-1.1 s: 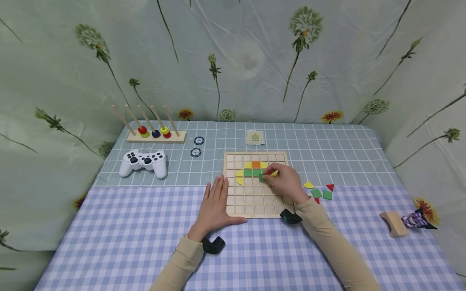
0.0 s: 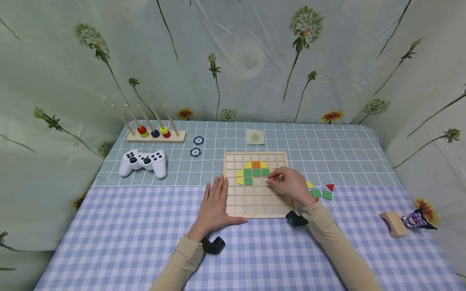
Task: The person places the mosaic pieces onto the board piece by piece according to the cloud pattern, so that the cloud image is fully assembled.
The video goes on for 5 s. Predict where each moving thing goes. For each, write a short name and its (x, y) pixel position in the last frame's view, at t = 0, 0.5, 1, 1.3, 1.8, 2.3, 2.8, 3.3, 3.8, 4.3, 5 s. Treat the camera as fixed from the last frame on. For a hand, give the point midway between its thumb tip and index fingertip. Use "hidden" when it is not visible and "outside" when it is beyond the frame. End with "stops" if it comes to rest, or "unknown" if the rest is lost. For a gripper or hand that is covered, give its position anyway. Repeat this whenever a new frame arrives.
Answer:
green square tile: (316, 192) (316, 192) (316, 192) (314, 191) (280, 183) (259, 181) stops
green square tile: (328, 195) (328, 195) (328, 195) (328, 195) (328, 195) (328, 195) (328, 195) (328, 195) (327, 196) (327, 196) (306, 189)
right hand: (267, 182) (315, 189) (313, 194) (310, 192) (278, 185) (258, 181) (256, 181) (272, 182) (318, 190) (326, 200) (305, 192)

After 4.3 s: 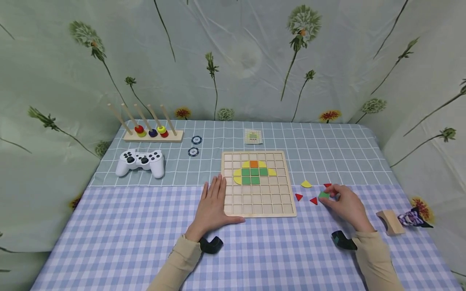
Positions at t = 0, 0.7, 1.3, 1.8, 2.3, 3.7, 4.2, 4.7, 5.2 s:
green square tile: (324, 196) (303, 189) (269, 182) (264, 181) stops
yellow quarter-circle tile: (307, 184) (307, 184) (307, 184) (307, 184) (307, 184) (305, 183) (301, 182) (279, 179) (272, 180)
right hand: (323, 199) (302, 192) (270, 182) (264, 179) (265, 181) (304, 185) (299, 182) (278, 180) (271, 179)

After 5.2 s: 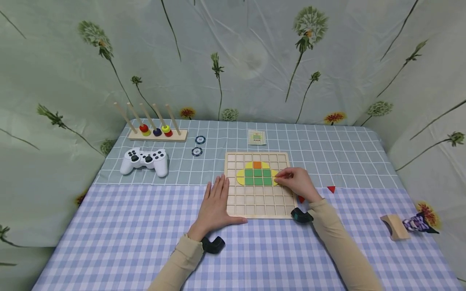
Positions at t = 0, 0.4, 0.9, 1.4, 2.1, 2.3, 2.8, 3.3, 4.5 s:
red triangle tile: (301, 200) (301, 200) (301, 200) (302, 197) (294, 186) (277, 185) (252, 190) stops
right hand: (275, 180) (277, 183) (300, 192) (301, 202) (290, 189) (275, 188) (250, 192) (247, 192) (320, 201)

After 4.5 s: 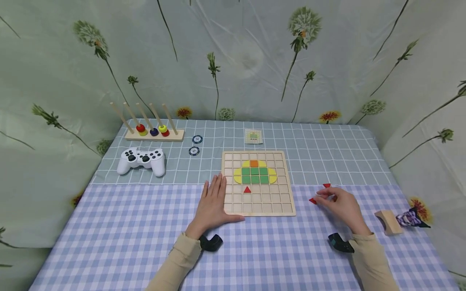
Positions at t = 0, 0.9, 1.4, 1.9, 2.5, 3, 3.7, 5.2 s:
red triangle tile: (313, 200) (309, 199) (274, 188) (257, 188) stops
red triangle tile: (327, 185) (327, 185) (327, 185) (327, 185) (327, 185) (327, 185) (328, 186) (267, 187)
right hand: (316, 198) (308, 201) (272, 190) (254, 190) (256, 191) (298, 182) (327, 187) (265, 189)

